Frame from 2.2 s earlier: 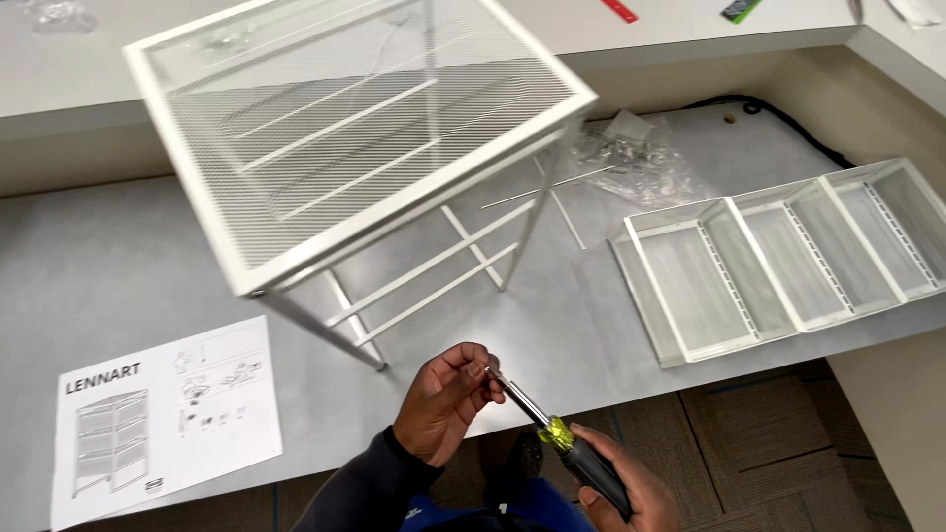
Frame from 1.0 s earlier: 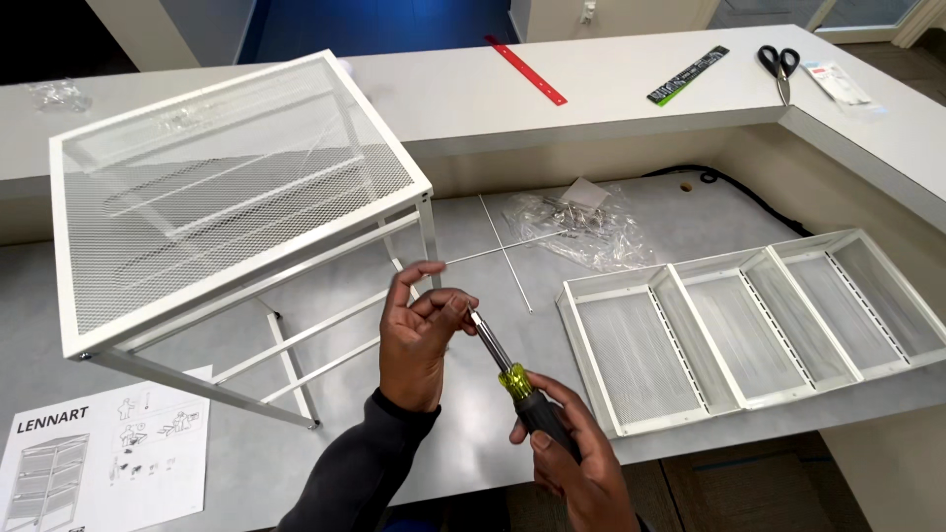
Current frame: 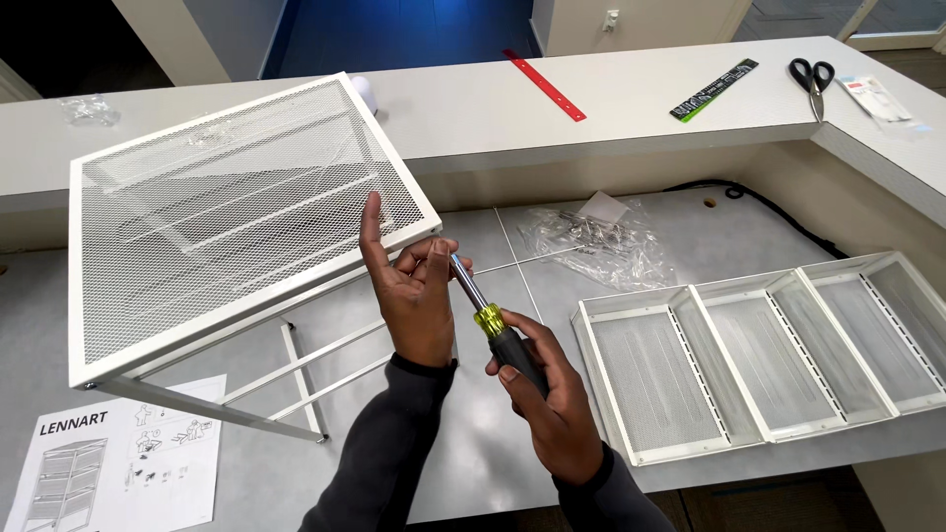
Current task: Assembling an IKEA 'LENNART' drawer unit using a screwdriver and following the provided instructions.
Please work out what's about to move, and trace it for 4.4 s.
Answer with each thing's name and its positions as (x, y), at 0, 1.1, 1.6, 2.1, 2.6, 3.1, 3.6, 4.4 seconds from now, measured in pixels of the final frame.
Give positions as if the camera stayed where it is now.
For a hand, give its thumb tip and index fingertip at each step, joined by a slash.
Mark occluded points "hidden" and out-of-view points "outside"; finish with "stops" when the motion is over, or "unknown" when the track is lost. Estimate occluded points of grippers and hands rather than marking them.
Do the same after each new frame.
black and yellow screwdriver: (492, 322) (480, 289) (477, 286) (479, 285) (483, 287) (476, 290) (483, 292) (493, 287)
small metal screw: (442, 244) (440, 213) (440, 209) (444, 207) (446, 208) (441, 213) (445, 222) (446, 224)
left hand: (439, 239)/(373, 200) (428, 218)/(394, 185) (425, 213)/(409, 193) (424, 214)/(414, 202) (418, 215)/(412, 204) (411, 216)/(409, 210) (401, 247)/(390, 240) (403, 237)/(403, 222)
right hand: (506, 366)/(500, 314) (493, 330)/(491, 285) (489, 329)/(489, 284) (490, 327)/(493, 282) (493, 328)/(495, 282) (487, 334)/(495, 285) (491, 328)/(498, 313) (490, 333)/(519, 299)

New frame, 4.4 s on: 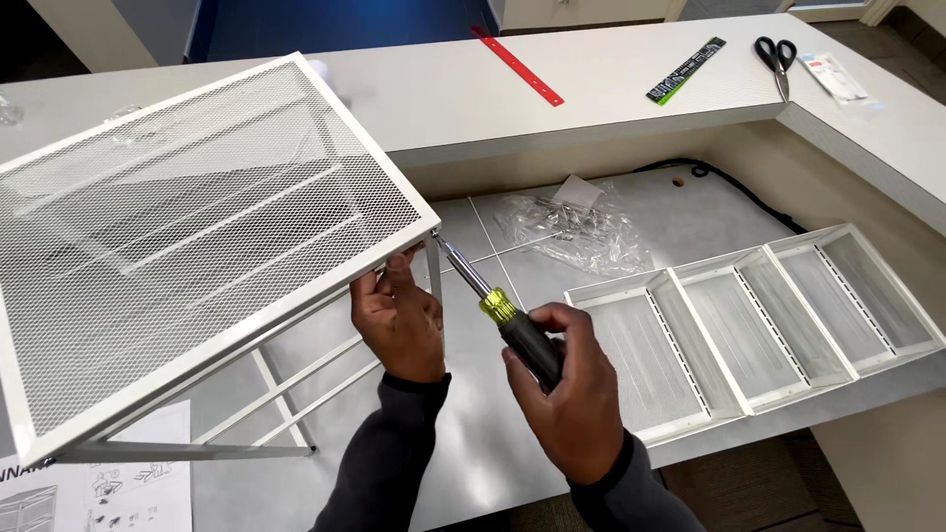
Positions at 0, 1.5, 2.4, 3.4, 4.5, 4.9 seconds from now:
black and yellow screwdriver: (500, 307) (492, 315) (499, 328) (503, 343) (516, 331) (507, 334)
small metal screw: (435, 233) (435, 239) (445, 247) (442, 253) stops
left hand: (395, 258)/(391, 238) (426, 253)/(432, 250) (434, 257)/(442, 259) (432, 270)/(443, 262) (435, 271)/(455, 257) (434, 271)/(456, 259)
right hand: (501, 359)/(529, 319) (515, 343)/(498, 346) (510, 367)/(518, 330) (532, 396)/(537, 352) (540, 391)/(557, 344) (547, 377)/(534, 345)

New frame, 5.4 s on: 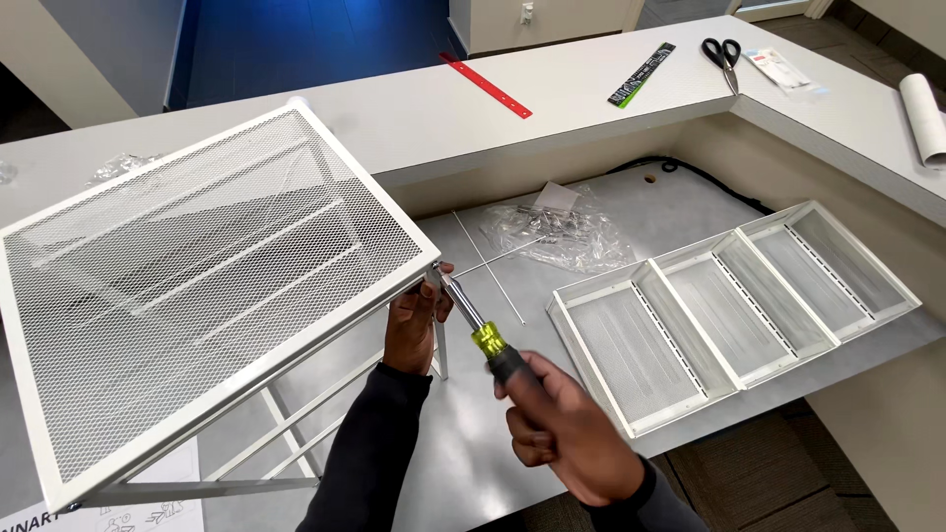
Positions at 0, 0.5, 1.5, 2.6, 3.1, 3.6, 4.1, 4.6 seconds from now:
black and yellow screwdriver: (489, 341) (494, 333) (498, 329) (492, 341) (489, 334) (500, 322) (495, 323) (503, 323)
white metal drawer frame with mesh top: (241, 321) (241, 322) (244, 323) (255, 326) (254, 322) (260, 314) (268, 304) (272, 304)
right hand: (509, 384)/(497, 369) (498, 389)/(514, 353) (512, 368)/(520, 346) (520, 354)/(483, 370) (510, 368)/(499, 353) (529, 350)/(516, 338) (537, 330)/(492, 335) (513, 365)/(516, 315)

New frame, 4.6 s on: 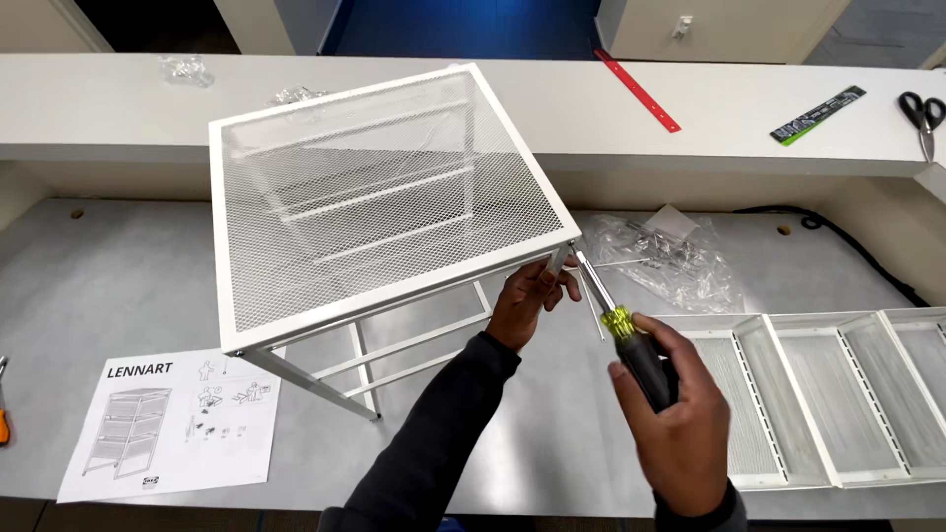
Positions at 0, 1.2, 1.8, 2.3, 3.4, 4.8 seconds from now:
black and yellow screwdriver: (619, 324) (606, 337) (629, 506) (624, 526) outside (485, 384)
white metal drawer frame with mesh top: (384, 245) (371, 250) (335, 259) (355, 267) (348, 277) (426, 280)
left hand: (551, 268)/(578, 262) (547, 269)/(566, 273) (416, 295)/(443, 302) (431, 326)/(450, 344) (150, 125)/(181, 116) (267, 139)/(285, 173)
right hand: (619, 367)/(635, 319) (615, 375)/(607, 332) (643, 526)/(627, 494) outside/(620, 513) outside (457, 360)/(465, 357)

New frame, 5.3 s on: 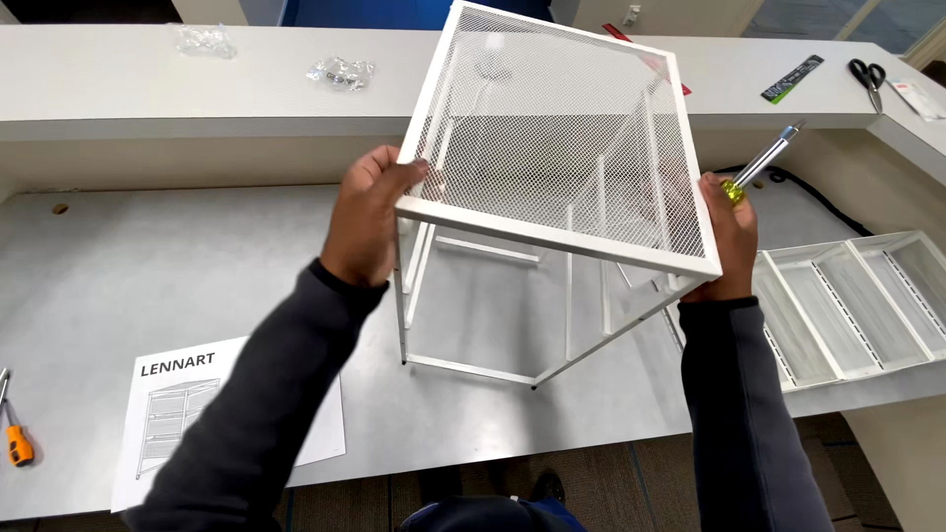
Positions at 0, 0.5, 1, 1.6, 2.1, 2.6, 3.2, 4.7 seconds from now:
black and yellow screwdriver: (733, 191) (735, 190) (733, 303) (670, 325) (764, 256) (696, 279) (644, 319) (628, 285)
white metal drawer frame with mesh top: (540, 199) (560, 208) (555, 221) (548, 216) (556, 232) (524, 290) (495, 300) (466, 294)
left hand: (427, 161)/(419, 169) (460, 204)/(446, 206) (425, 248)/(448, 239) (415, 289)/(448, 323) (435, 97)/(459, 135) (439, 112)/(453, 130) (410, 138)/(427, 148) (432, 329)/(403, 323)
right hand: (709, 176)/(709, 184) (712, 179)/(709, 185) (720, 284)/(719, 289) (671, 305)/(661, 300) (727, 227)/(735, 204) (664, 259)/(668, 223) (616, 309)/(614, 276) (621, 291)/(624, 290)

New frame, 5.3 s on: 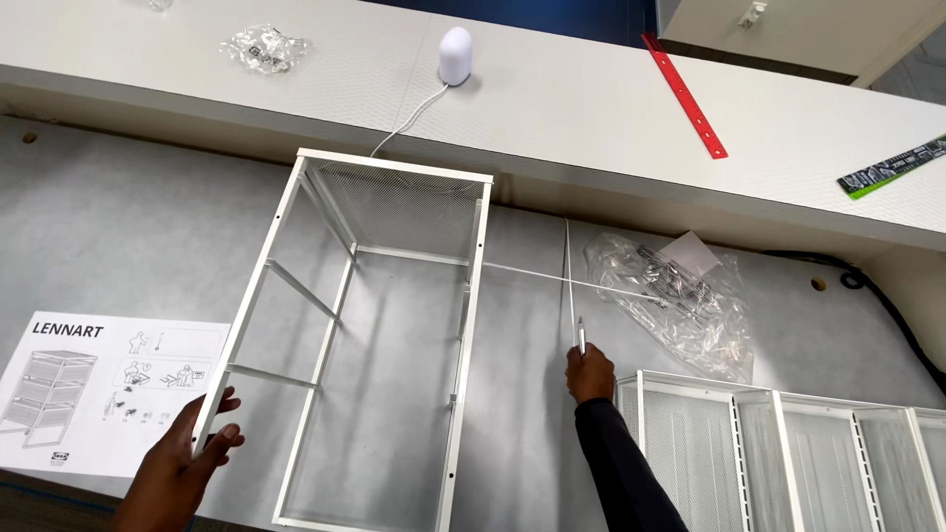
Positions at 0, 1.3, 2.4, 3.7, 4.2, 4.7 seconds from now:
black and yellow screwdriver: (582, 346) (477, 462) (475, 421) outside outside hidden
white X-shaped cross brace: (569, 281) (340, 334) (357, 329) (345, 330) stops
left hand: (231, 425)/(230, 391) (210, 364)/(247, 353) (260, 408)/(265, 393) outside (143, 432)/(145, 422) (162, 413)/(171, 405)
right hand: (577, 352)/(570, 365) (465, 463)/(461, 470) (463, 433)/(479, 435) outside outside unknown

